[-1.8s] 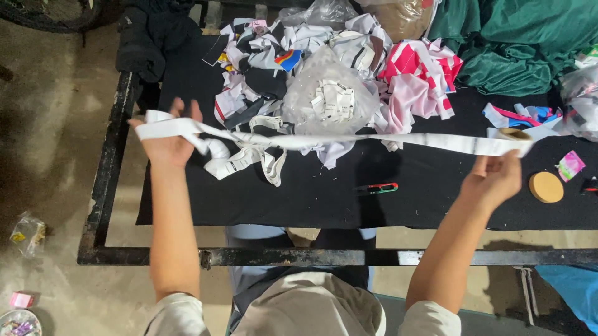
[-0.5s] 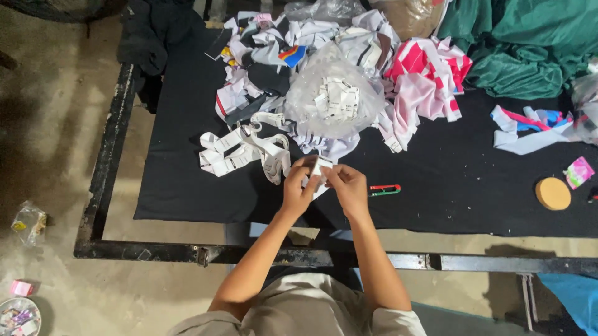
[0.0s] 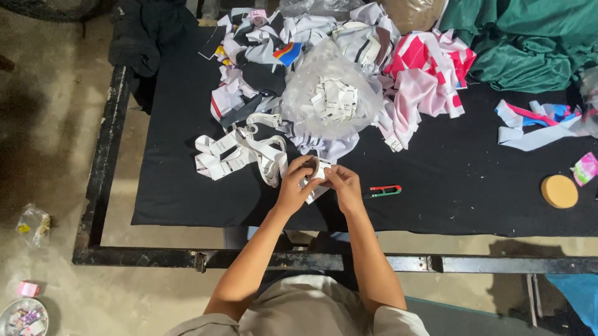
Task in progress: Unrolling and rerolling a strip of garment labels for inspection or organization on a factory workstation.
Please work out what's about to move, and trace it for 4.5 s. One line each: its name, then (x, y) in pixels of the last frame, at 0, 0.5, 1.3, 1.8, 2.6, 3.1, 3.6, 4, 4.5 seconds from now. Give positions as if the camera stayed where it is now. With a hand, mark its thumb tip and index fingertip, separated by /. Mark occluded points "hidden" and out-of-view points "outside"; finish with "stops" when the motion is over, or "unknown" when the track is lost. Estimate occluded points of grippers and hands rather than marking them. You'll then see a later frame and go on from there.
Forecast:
roll of white garment label tape: (320, 169) (309, 166) (305, 174) (306, 177) (339, 169) (347, 173) (340, 168) (329, 170) (327, 171)
left hand: (321, 177)/(312, 176) (310, 169)/(305, 165) (310, 180)/(302, 163) (304, 175)/(304, 164) (281, 142)/(275, 133) unknown
right hand: (324, 167)/(324, 177) (314, 178)/(315, 169) (311, 185)/(313, 172) (308, 185)/(311, 176) (349, 171)/(344, 169) (356, 170)/(352, 169) (350, 171)/(346, 172) (340, 175)/(336, 177) (338, 172)/(334, 178)

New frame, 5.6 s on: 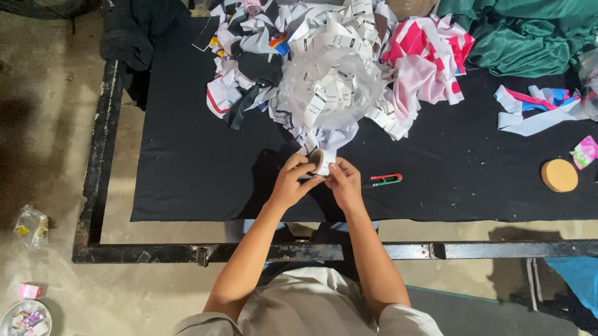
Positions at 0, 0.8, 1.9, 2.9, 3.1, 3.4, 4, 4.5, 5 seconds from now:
roll of white garment label tape: (321, 162) (320, 166) (319, 167) (323, 168) (323, 167) (308, 156) (317, 232) (185, 177) (227, 195)
left hand: (321, 174)/(314, 170) (324, 177)/(316, 171) (323, 178)/(317, 169) (325, 180)/(317, 174) (325, 177)/(315, 174) (315, 169)/(308, 169) (315, 247)/(301, 240) (199, 181)/(188, 184) (223, 207)/(217, 201)
right hand: (330, 164)/(326, 164) (334, 161)/(328, 166) (326, 168)/(324, 172) (329, 167)/(330, 174) (333, 164)/(331, 169) (331, 167)/(330, 158) (421, 96)/(400, 93) outside/(590, 138) (424, 144)/(432, 157)

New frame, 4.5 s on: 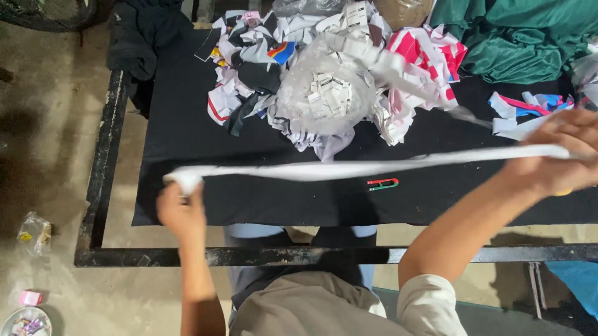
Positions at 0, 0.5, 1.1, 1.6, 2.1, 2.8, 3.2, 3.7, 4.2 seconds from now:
roll of white garment label tape: (185, 180) (226, 198) (201, 127) (217, 88) (313, 161) (340, 115) (330, 117) (296, 143) (317, 113)
left hand: (199, 185)/(188, 189) (222, 210)/(215, 204) (190, 152)/(189, 142) (191, 106)/(207, 95) (286, 160)/(301, 158) (338, 142)/(313, 102) (334, 126)/(331, 116) (287, 143)/(290, 113) (306, 106)/(313, 111)
right hand: (595, 120)/(575, 140) (419, 149)/(428, 161) (337, 187)/(325, 172) (326, 198)/(327, 187) (334, 191)/(327, 132) (318, 121)/(358, 91) (318, 133)/(349, 126) (310, 154)/(303, 147) (303, 133)/(312, 136)

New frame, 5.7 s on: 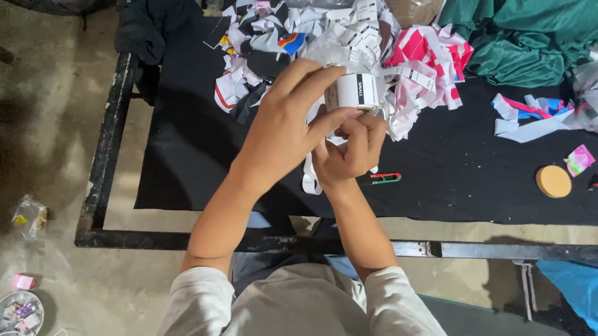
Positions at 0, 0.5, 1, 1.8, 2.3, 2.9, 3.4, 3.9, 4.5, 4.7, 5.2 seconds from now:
roll of white garment label tape: (352, 91) (324, 112) (300, 134) (285, 130) (301, 128) (320, 122) (306, 127) (300, 127) (307, 133) (305, 136) (316, 126)
left hand: (349, 108)/(345, 73) (309, 110)/(324, 87) (290, 137)/(299, 113) (275, 134)/(280, 116) (277, 127)/(285, 108) (301, 140)/(306, 127) (298, 132)/(297, 149) (279, 108)/(296, 106) (284, 120)/(303, 111) (285, 122)/(303, 115) (321, 142)/(318, 147)
right hand: (333, 113)/(340, 128) (370, 142)/(356, 123) (343, 134)/(336, 144) (336, 150)/(338, 161) (311, 142)/(308, 154) (327, 140)/(326, 148) (310, 147)/(318, 148) (308, 153)/(317, 153) (318, 158)/(325, 154) (317, 157)/(322, 154) (329, 146)/(334, 147)

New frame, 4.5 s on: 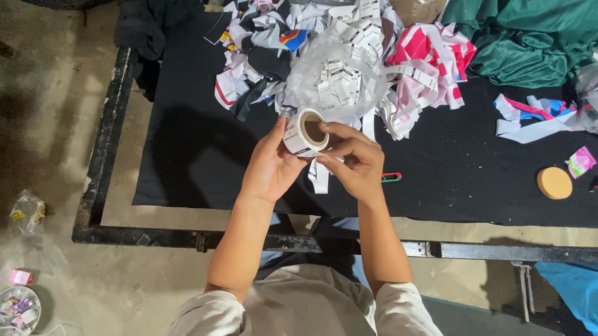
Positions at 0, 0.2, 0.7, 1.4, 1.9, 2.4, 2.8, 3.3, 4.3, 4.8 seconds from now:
roll of white garment label tape: (306, 132) (305, 135) (316, 125) (308, 128) (315, 125) (296, 125) (302, 131) (311, 124) (521, 53) (548, 71)
left hand: (284, 117)/(303, 109) (285, 119)/(303, 113) (321, 140)/(318, 145) (301, 131)/(305, 138) (316, 135)/(307, 147) (293, 123)/(290, 144) (291, 120)/(289, 143) (318, 139)/(303, 148) (261, 146)/(263, 147) (235, 119)/(237, 104)
right hand: (318, 156)/(325, 152) (316, 156)/(322, 153) (329, 144)/(334, 146) (313, 147)/(323, 148) (319, 144)/(328, 146) (316, 150)/(325, 149) (315, 151)/(327, 137) (320, 147)/(334, 127) (533, 69)/(551, 71) (552, 82)/(568, 94)

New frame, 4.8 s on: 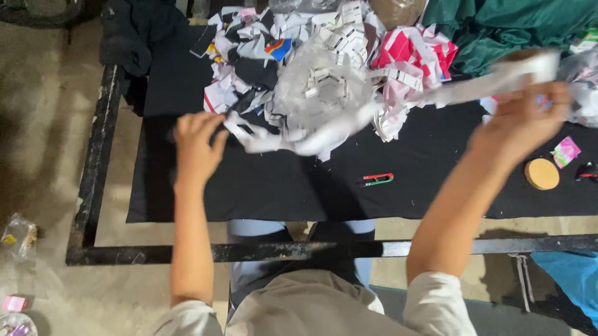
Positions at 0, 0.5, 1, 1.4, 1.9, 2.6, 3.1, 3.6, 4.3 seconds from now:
roll of white garment label tape: (526, 69) (348, 117) (342, 124) (334, 113) (329, 112) (336, 113) (325, 105) (324, 104) (331, 110)
left hand: (225, 131)/(226, 116) (332, 156)/(320, 121) (335, 140)/(332, 126) (327, 132)/(326, 116) (322, 130)/(319, 121) (329, 129)/(326, 125) (319, 119)/(320, 116) (317, 117)/(322, 112) (323, 127)/(325, 112)
right hand: (530, 79)/(546, 90) (352, 121)/(377, 111) (337, 134)/(354, 115) (327, 130)/(346, 100) (325, 125)/(345, 101) (340, 118)/(353, 100) (332, 123)/(341, 96) (326, 124)/(341, 94) (337, 118)/(349, 99)

